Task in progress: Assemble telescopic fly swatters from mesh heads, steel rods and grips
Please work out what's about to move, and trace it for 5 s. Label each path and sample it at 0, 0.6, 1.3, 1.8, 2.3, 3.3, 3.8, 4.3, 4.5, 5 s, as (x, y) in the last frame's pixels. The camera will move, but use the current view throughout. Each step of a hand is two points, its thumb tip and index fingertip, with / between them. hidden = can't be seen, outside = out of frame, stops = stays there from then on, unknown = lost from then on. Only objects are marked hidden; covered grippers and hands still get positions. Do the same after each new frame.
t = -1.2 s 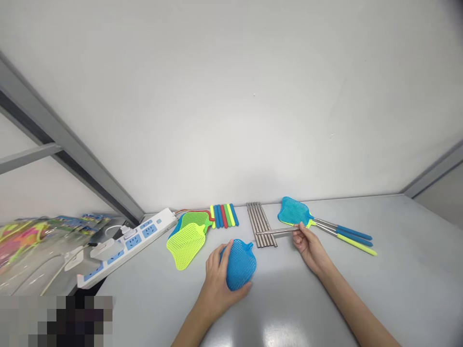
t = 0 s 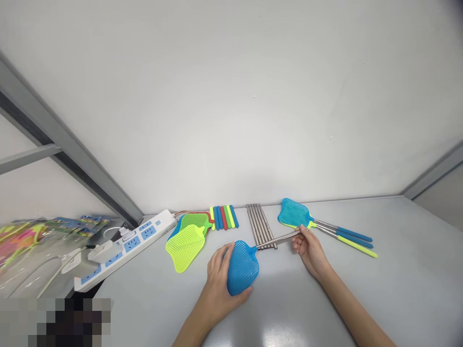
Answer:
blue mesh swatter head: (242, 267) (243, 272) (241, 275) (241, 277) (240, 277) (241, 276) (242, 279) (239, 273) stops
steel telescopic rod: (279, 239) (282, 244) (281, 247) (281, 248) (281, 248) (283, 248) (281, 248) stops
left hand: (244, 286)/(234, 245) (243, 293)/(246, 254) (243, 296)/(244, 254) (242, 297)/(241, 253) (242, 297)/(240, 253) (246, 299)/(245, 254) (242, 276)/(239, 248) (251, 289)/(239, 249) (251, 289)/(240, 249) (249, 285)/(239, 249)

